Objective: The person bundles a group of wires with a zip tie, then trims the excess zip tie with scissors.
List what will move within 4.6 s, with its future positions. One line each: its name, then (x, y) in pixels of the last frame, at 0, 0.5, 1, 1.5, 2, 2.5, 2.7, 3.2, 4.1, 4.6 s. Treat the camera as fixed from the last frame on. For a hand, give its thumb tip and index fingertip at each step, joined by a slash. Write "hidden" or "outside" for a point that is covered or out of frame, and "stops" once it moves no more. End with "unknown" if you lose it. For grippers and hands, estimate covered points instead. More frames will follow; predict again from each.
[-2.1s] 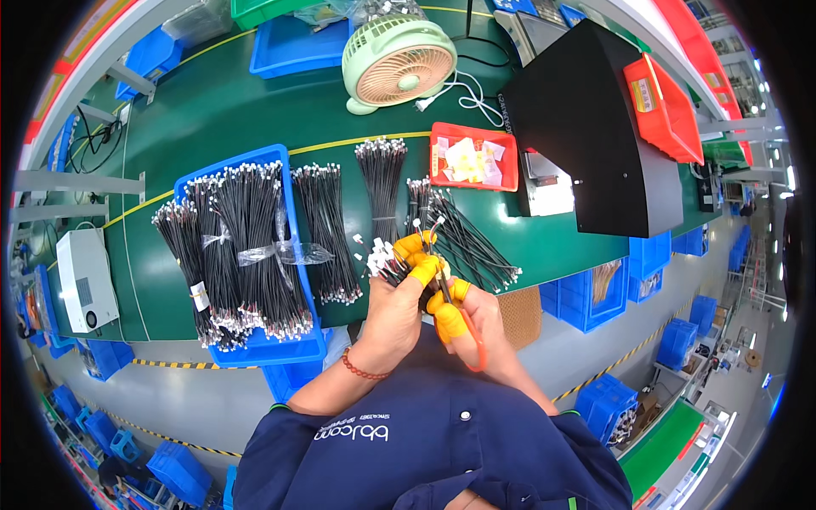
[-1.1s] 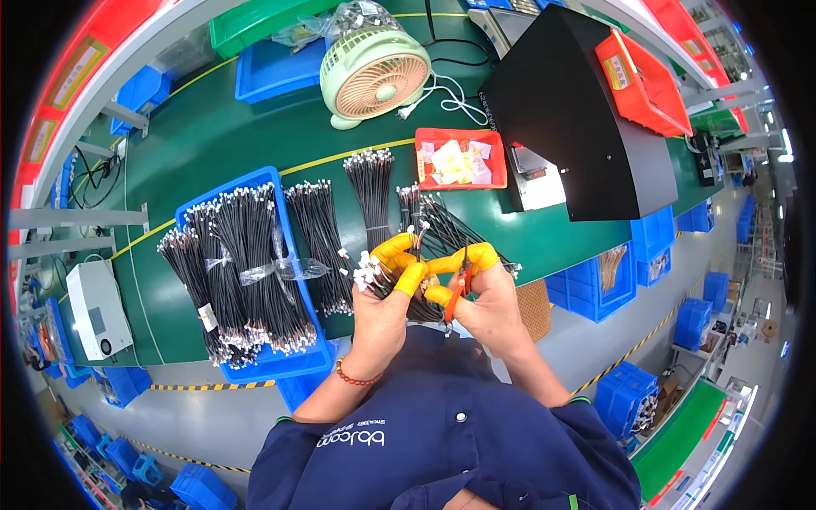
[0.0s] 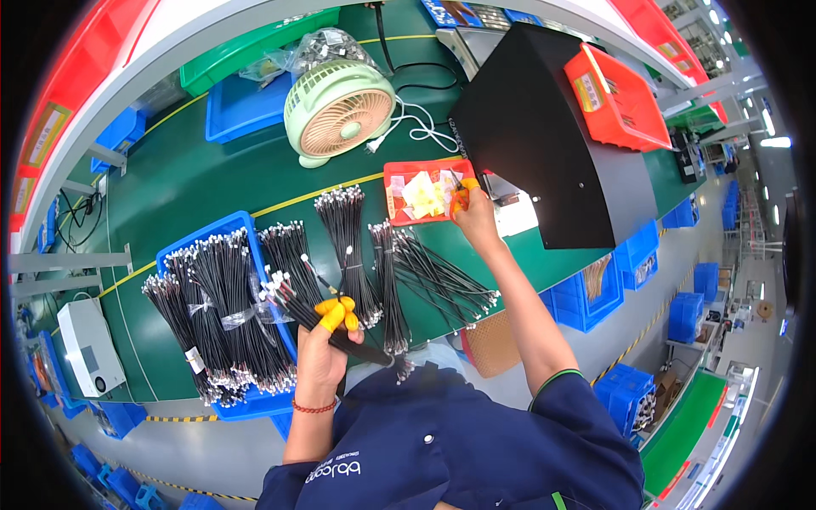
orange-handled scissors: (459, 194) (435, 185) (446, 182) (454, 179) (425, 178) (435, 184) (458, 176) (432, 284) (434, 345) (462, 365)
tied black wire bundle with white connectors: (329, 329) (335, 327) (346, 317) (350, 321) (349, 325) (350, 321) (349, 320) (367, 325) (361, 349) (354, 361)
left hand: (337, 309)/(344, 303) (344, 310)/(351, 304) (358, 299)/(368, 294) (364, 301)/(374, 296) (363, 308)/(372, 301) (363, 301)/(373, 296) (359, 301)/(372, 293) (383, 311)/(400, 310) (383, 328)/(393, 311) (366, 331)/(378, 309)
right hand: (461, 204)/(464, 191) (440, 196)/(444, 188) (449, 192)/(450, 183) (454, 189)/(460, 183) (432, 185)/(433, 181) (445, 194)/(443, 181) (462, 191)/(458, 177) (408, 302)/(414, 269) (411, 360)/(409, 332) (424, 389)/(443, 339)

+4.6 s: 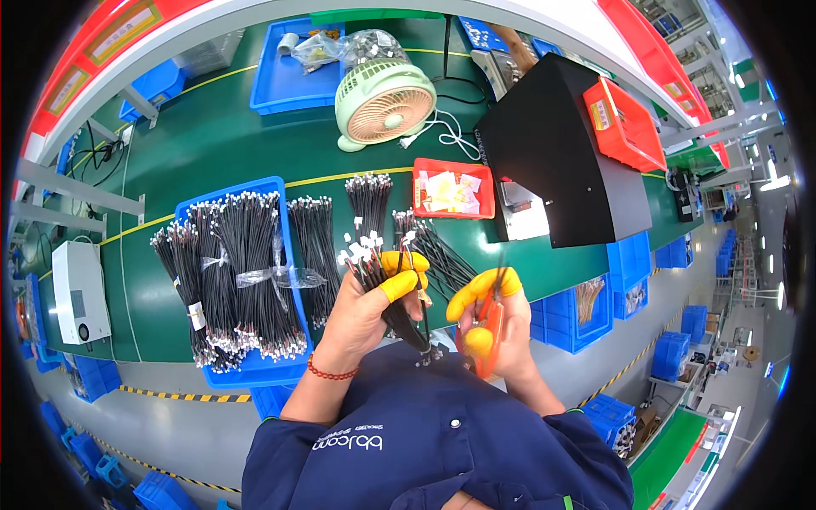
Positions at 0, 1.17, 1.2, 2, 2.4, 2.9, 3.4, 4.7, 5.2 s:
orange-handled scissors: (492, 315) (448, 339) (447, 339) (445, 335) (446, 335) (450, 338) hidden (448, 338) (451, 337)
left hand: (409, 276)/(421, 260) (416, 279)/(420, 268) (415, 279)/(419, 268) (411, 274)/(415, 270) (415, 277)/(418, 269) (413, 279)/(418, 274) (413, 276)/(418, 272) (419, 285)/(426, 288) (424, 292)/(430, 292)
right hand: (456, 337)/(476, 290) (442, 353)/(423, 334) (443, 354)/(424, 335) (443, 350)/(423, 337) stops

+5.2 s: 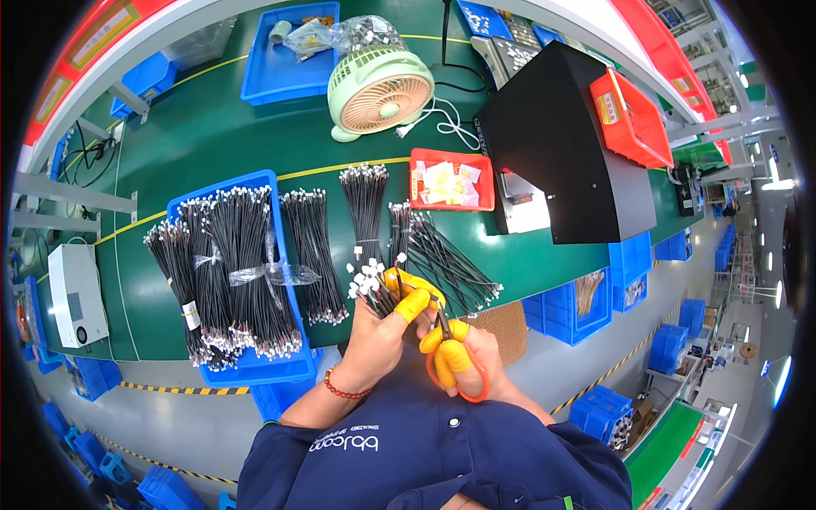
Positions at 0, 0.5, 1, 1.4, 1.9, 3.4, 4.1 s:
orange-handled scissors: (449, 340) (475, 331) (493, 310) (471, 314) (452, 315) (450, 180) (481, 182)
tied black wire bundle with white connectors: (389, 310) (396, 318) (398, 322) (400, 323) (393, 331) (369, 315) (364, 296)
left hand: (420, 295)/(427, 295) (422, 303)/(429, 296) (417, 297)/(424, 289) (422, 306)/(429, 294) (429, 321)/(427, 314) (358, 284)/(369, 277) (291, 237)/(317, 232)
right hand: (441, 347)/(426, 344) (498, 318)/(456, 339) (466, 321)/(473, 282) (452, 319)/(460, 280) (440, 317)/(444, 282) (456, 188)/(456, 181) (469, 184)/(484, 169)

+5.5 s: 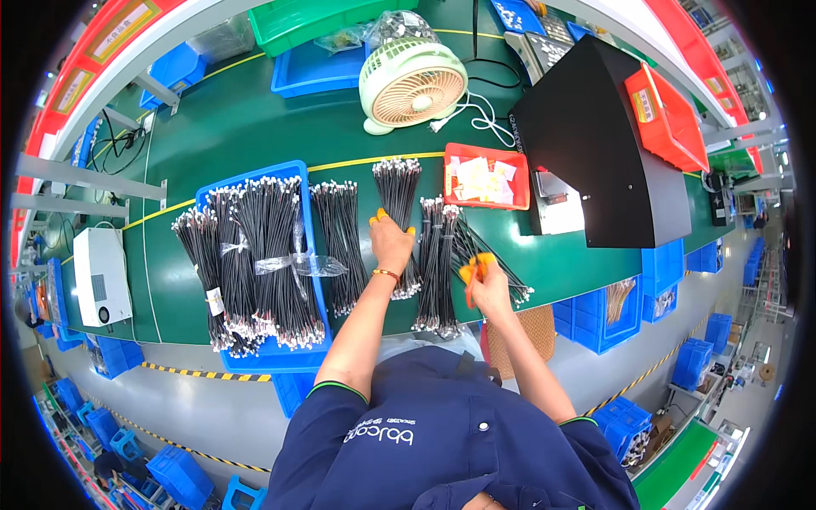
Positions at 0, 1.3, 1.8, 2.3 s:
orange-handled scissors: (474, 275) (540, 285) (519, 259) (571, 313)
tied black wire bundle with white connectors: (444, 270) (442, 265) (417, 267) (409, 256)
thick tied black wire bundle: (396, 221) (380, 237) stops
slim black wire bundle: (428, 261) (430, 247) (415, 255) (407, 243)
left hand: (409, 228)/(383, 215) (447, 279)/(428, 271) (415, 282)/(401, 271) (413, 269)/(385, 253)
right hand: (466, 271)/(476, 263) (539, 291)/(546, 275) (520, 264)/(524, 253) (570, 318)/(574, 307)

